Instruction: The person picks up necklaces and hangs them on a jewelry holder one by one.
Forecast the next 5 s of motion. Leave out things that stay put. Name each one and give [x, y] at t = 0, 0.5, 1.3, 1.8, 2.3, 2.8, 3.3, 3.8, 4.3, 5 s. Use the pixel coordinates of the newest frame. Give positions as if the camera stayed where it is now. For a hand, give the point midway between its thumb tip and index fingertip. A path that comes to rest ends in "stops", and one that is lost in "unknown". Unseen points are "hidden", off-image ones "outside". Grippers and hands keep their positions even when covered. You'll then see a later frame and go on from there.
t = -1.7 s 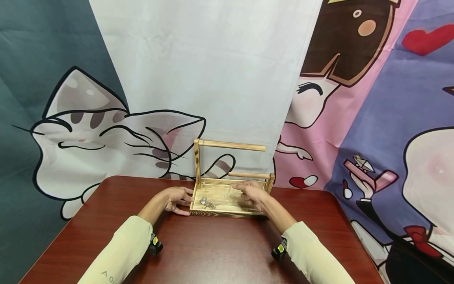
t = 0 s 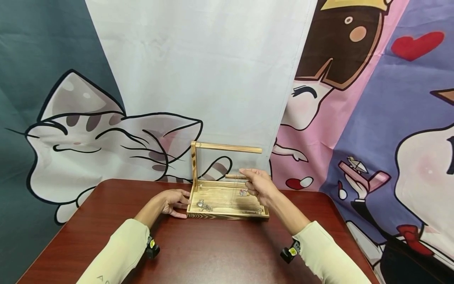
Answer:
thin silver chain necklace: [237, 189] [241, 182] [251, 167] [256, 155] [264, 147] [271, 140] [266, 147] [258, 154] [252, 156] [240, 158]
right hand: [239, 174] [247, 165] [256, 147] [263, 137] [271, 127] [279, 120] [272, 128] [263, 135] [255, 136] [239, 137]

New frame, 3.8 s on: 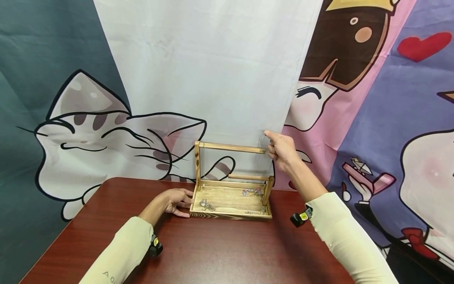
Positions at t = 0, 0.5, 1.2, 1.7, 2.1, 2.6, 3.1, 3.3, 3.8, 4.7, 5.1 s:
thin silver chain necklace: [261, 155] [255, 156] [243, 158] [234, 160] [228, 162] [220, 163] [216, 164] stops
right hand: [266, 135] [258, 136] [243, 137] [234, 138] [227, 141] [219, 143] [214, 144] [212, 147] [214, 152] [212, 168] [212, 176]

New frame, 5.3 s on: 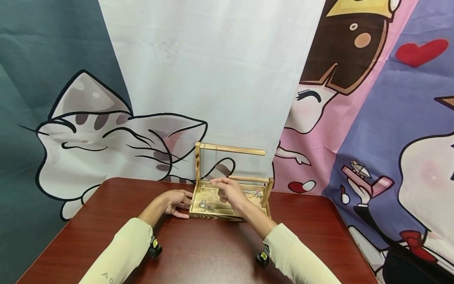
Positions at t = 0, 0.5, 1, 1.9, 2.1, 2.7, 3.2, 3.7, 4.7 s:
silver chain necklace with pendant: [207, 206] [207, 206] [207, 206] [205, 203] [206, 204] [211, 203] [216, 201] stops
right hand: [210, 184] [207, 198] [200, 210] [199, 216] [202, 213] [213, 209] [220, 206] [221, 206] [230, 201]

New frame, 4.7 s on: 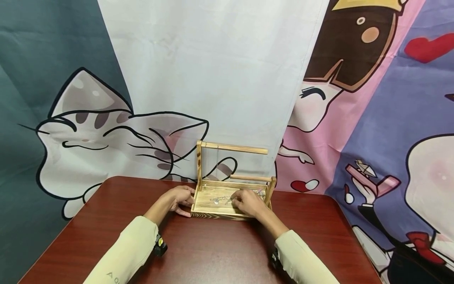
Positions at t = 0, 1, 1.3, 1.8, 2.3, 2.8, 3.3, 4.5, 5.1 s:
silver chain necklace with pendant: [220, 200] [218, 200] [218, 200] [219, 200] [224, 201] [227, 200] [229, 199] [233, 195] [237, 191]
right hand: [231, 201] [226, 201] [227, 202] [228, 203] [227, 202] [233, 197] [233, 194] [235, 182] [243, 172]

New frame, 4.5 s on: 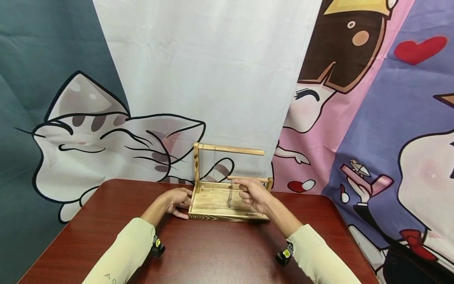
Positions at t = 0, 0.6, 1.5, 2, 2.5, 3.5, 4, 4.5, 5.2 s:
silver chain necklace with pendant: [230, 196] [234, 191] [242, 184] [245, 178] [252, 172] [261, 157] [266, 151] [270, 143] [270, 140]
right hand: [232, 183] [240, 173] [248, 161] [252, 156] [258, 148] [268, 132] [275, 125] [278, 116] [279, 112]

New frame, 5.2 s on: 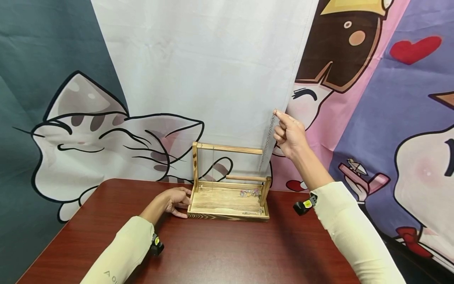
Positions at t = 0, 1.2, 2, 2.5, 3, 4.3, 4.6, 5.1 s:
silver chain necklace with pendant: [268, 139] [258, 146] [249, 150] [247, 153] [241, 156] [224, 163] [221, 166] [220, 169]
right hand: [276, 112] [264, 120] [254, 125] [250, 127] [244, 129] [224, 137] [222, 141] [223, 147]

